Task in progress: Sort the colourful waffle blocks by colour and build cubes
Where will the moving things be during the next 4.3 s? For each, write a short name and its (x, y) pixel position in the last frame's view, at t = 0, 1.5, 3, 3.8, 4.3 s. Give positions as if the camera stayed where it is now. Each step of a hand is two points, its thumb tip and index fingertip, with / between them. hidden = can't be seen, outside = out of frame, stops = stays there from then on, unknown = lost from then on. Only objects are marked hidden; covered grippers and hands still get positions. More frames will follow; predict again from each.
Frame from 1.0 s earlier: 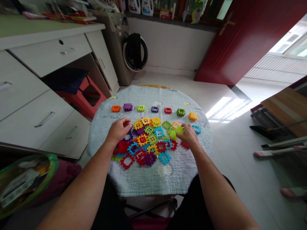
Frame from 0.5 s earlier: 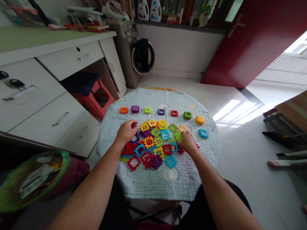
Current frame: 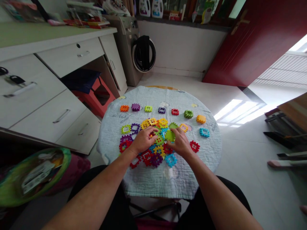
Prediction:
lime green waffle block: (170, 135) (151, 109) (148, 108) stops
left hand: (158, 136)/(160, 133) (122, 117)/(120, 114) (138, 128)/(139, 125) (114, 124)/(116, 119) (130, 132)/(127, 125)
right hand: (168, 140)/(169, 131) (151, 114)/(152, 107) (169, 150)/(167, 147) (167, 145)/(164, 143) (170, 145)/(167, 143)

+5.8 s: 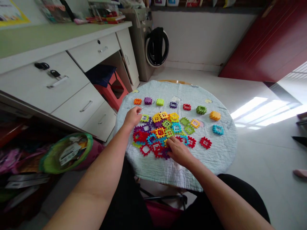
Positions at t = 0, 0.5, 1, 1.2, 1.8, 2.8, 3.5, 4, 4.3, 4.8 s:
purple waffle block: (166, 153) (179, 137) (175, 133) (173, 131) (173, 134) (141, 100) (148, 99) stops
left hand: (141, 115)/(142, 110) (153, 120)/(154, 119) (171, 133)/(172, 129) (171, 133)/(171, 129) (170, 141)/(174, 133) (143, 105)/(141, 97) (147, 104)/(149, 98) (155, 116)/(160, 113) (164, 130)/(167, 128) (157, 135)/(159, 127)
right hand: (170, 153)/(167, 149) (182, 135)/(180, 134) (178, 132)/(178, 130) (174, 134)/(175, 129) (174, 140)/(172, 124) (183, 139)/(177, 134) (184, 136)/(180, 132) (177, 142)/(171, 138) (186, 137)/(180, 136) (179, 143)/(179, 138)

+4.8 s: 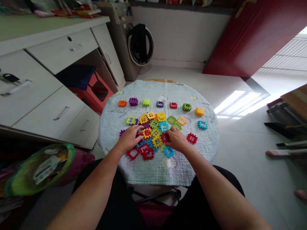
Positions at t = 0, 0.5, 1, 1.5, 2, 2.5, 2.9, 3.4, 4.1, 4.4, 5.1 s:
red waffle block: (166, 137) (176, 129) (175, 129) (191, 123) (173, 127) (173, 127) (173, 127) (173, 127) (173, 127) (177, 114) (172, 105)
red waffle block: (192, 138) (192, 138) (192, 138) (192, 138) (192, 138) (193, 131) (188, 135) (180, 125) (173, 125) (177, 113) (171, 104)
left hand: (143, 136)/(145, 129) (140, 125)/(145, 123) (141, 128)/(143, 127) (143, 127)/(144, 125) (144, 128)/(145, 126) (145, 128)/(145, 126) (149, 128)/(150, 126) (175, 158)/(177, 147) (155, 132)/(156, 127) (144, 129)/(146, 125) (143, 125)/(144, 120)
right hand: (167, 142)/(167, 136) (176, 134)/(175, 126) (174, 132)/(171, 125) (185, 127)/(187, 118) (184, 132)/(184, 125) (192, 135)/(192, 132) (189, 136)/(190, 131) (177, 130)/(179, 122) (171, 130)/(174, 125) (177, 118)/(178, 111) (173, 109)/(173, 103)

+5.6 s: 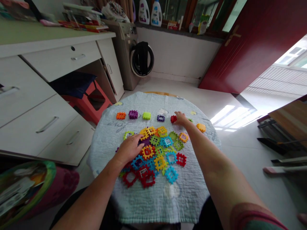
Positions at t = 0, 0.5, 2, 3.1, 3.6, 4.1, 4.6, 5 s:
red waffle block: hidden hidden hidden (149, 154) (149, 154) (149, 154) (148, 150) (183, 149)
yellow frame waffle block: (148, 151) (148, 151) (149, 153) (164, 163) (169, 154) stops
yellow window waffle block: (160, 163) (160, 163) hidden (164, 165) (169, 156) stops
left hand: (143, 143)/(144, 137) (138, 144)/(140, 140) (147, 152)/(147, 148) (146, 146)/(146, 138) (146, 148)/(150, 145) (139, 141)/(142, 134) (140, 141)/(143, 137) (142, 142)/(144, 139)
right hand: (175, 124)/(174, 114) (184, 162)/(182, 153) (161, 167)/(155, 156) (163, 164)/(159, 162) (176, 155)/(173, 154) (166, 155)/(165, 150) (147, 152)/(150, 146) (182, 154)/(180, 147)

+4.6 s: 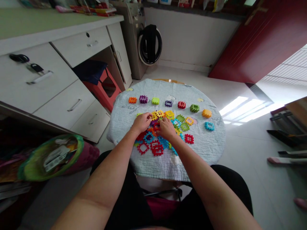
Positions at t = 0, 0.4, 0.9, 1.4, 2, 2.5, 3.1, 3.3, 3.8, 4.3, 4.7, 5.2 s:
red waffle block: (189, 139) (189, 139) (189, 139) (189, 139) (189, 130) (182, 103) stops
red waffle block: (157, 128) (189, 128) (189, 137) (189, 137) (189, 129) (182, 102) stops
right hand: (157, 130)/(159, 126) (187, 133)/(186, 127) (189, 142)/(189, 136) (190, 143)/(189, 136) (189, 134)/(189, 128) (183, 107)/(184, 101) (183, 108)/(182, 102) (182, 109)/(182, 101) (186, 107)/(186, 96) (183, 145)/(178, 137) (183, 142)/(180, 137) (194, 125)/(187, 117)

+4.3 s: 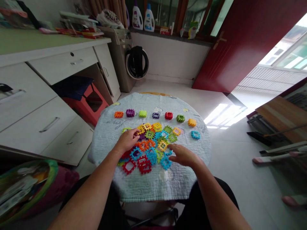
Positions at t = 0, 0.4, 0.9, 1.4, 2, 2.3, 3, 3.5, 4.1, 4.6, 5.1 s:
yellow frame waffle block: (163, 146) (163, 146) (163, 146) (163, 146) (163, 144) (162, 145) (179, 142) (179, 145) (193, 121) stops
yellow window waffle block: (163, 146) (163, 146) (163, 146) (163, 146) (163, 145) (162, 147) (179, 142) (179, 146) (193, 122) stops
yellow frame waffle block: (177, 131) (177, 131) (177, 131) (179, 135) (164, 142) (162, 144) (179, 140) (179, 144) (193, 120) stops
right hand: (171, 158)/(166, 150) (171, 154)/(168, 149) (181, 135)/(174, 128) (180, 139)/(180, 135) (164, 146)/(165, 138) (161, 149)/(163, 143) (178, 145)/(179, 138) (179, 149)/(180, 143) (193, 125)/(195, 119) (192, 125)/(193, 119) (192, 124)/(194, 115)

